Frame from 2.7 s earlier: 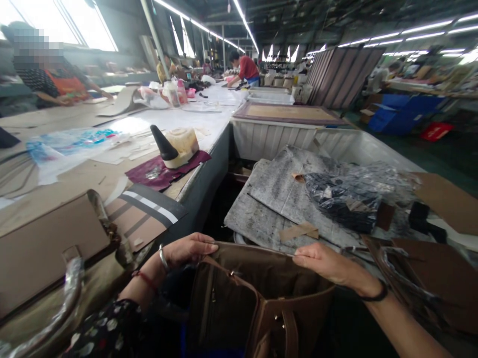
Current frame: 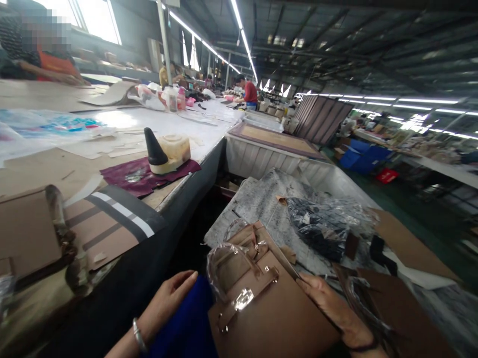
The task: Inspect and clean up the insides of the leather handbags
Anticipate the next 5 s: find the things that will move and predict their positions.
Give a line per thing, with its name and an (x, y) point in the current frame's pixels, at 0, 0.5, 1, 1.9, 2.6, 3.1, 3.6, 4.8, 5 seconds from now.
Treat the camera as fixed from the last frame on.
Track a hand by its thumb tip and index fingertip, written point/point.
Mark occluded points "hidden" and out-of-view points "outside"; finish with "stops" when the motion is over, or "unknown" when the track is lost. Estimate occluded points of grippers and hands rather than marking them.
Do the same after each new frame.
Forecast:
brown leather handbag with gold clasp: (265, 303) (266, 320) (265, 325) (253, 310) (248, 316) (263, 353) (227, 297) (212, 312) (208, 309)
left hand: (201, 273)/(200, 271) (227, 301)/(229, 301) (232, 310)/(226, 302) (212, 297)/(208, 282) (212, 307)/(207, 292) (253, 319)/(258, 298) (245, 255)/(241, 266) (240, 270)/(235, 277) (235, 265)/(230, 273)
right hand: (297, 282)/(285, 288) (299, 285)/(290, 304) (304, 288)/(286, 298) (305, 286)/(280, 286) (283, 298)/(272, 306) (259, 306)/(251, 315) (258, 263)/(257, 261) (230, 291)/(237, 288) (225, 279)/(228, 284)

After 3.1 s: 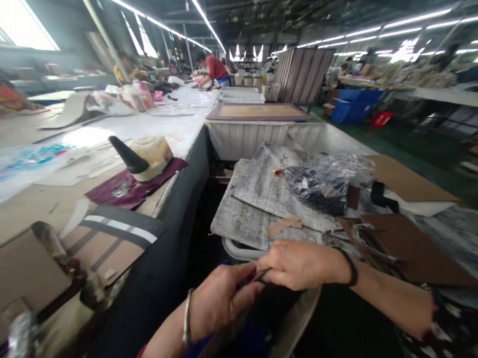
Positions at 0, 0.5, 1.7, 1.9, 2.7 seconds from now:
brown leather handbag with gold clasp: (276, 313) (239, 275) (229, 291) (225, 289) (221, 288)
left hand: (260, 289)/(265, 269) (248, 234)/(247, 245) (245, 249)/(244, 255) (240, 246)/(239, 253) (239, 243)/(237, 252)
right hand: (267, 275)/(261, 285) (263, 238)/(261, 236) (242, 269)/(249, 264) (236, 260)/(241, 263) (237, 259)/(238, 263)

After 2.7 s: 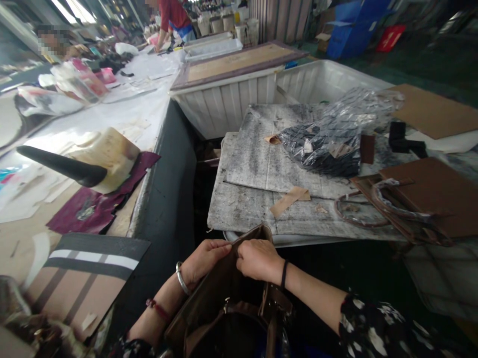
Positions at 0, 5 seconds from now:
brown leather handbag with gold clasp: (228, 303) (270, 182)
left hand: (238, 248)/(239, 254) (219, 281)/(220, 250)

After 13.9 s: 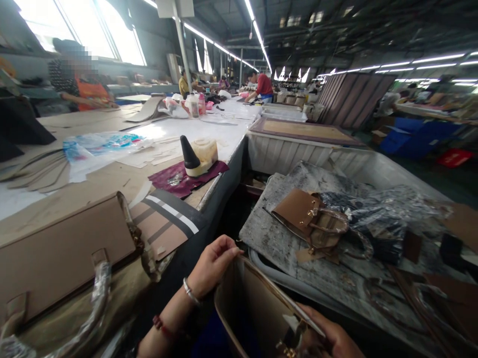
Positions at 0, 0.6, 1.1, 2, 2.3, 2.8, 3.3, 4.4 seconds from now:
taupe leather handbag with olive lining: (265, 318) (242, 297) (229, 311) (213, 332) (229, 303) (218, 320) (228, 313) (233, 321)
left hand: (240, 249)/(236, 255) (256, 337)/(248, 304) outside/(226, 352) outside (200, 294)/(211, 292) (210, 280)/(216, 276) (226, 285)/(219, 272) (230, 325)/(230, 324)
right hand: (297, 334)/(279, 301) (273, 304)/(270, 273) (254, 290)/(251, 270) (248, 329)/(239, 295) (256, 323)/(257, 294) (261, 356)/(254, 311) (257, 340)/(252, 299) (279, 347)/(268, 309)

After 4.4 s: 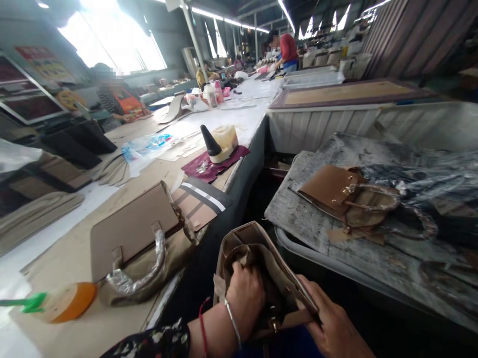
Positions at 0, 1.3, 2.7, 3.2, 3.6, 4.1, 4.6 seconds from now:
taupe leather handbag with olive lining: (261, 283) hidden hidden (264, 278) (261, 294) (261, 294) (263, 298)

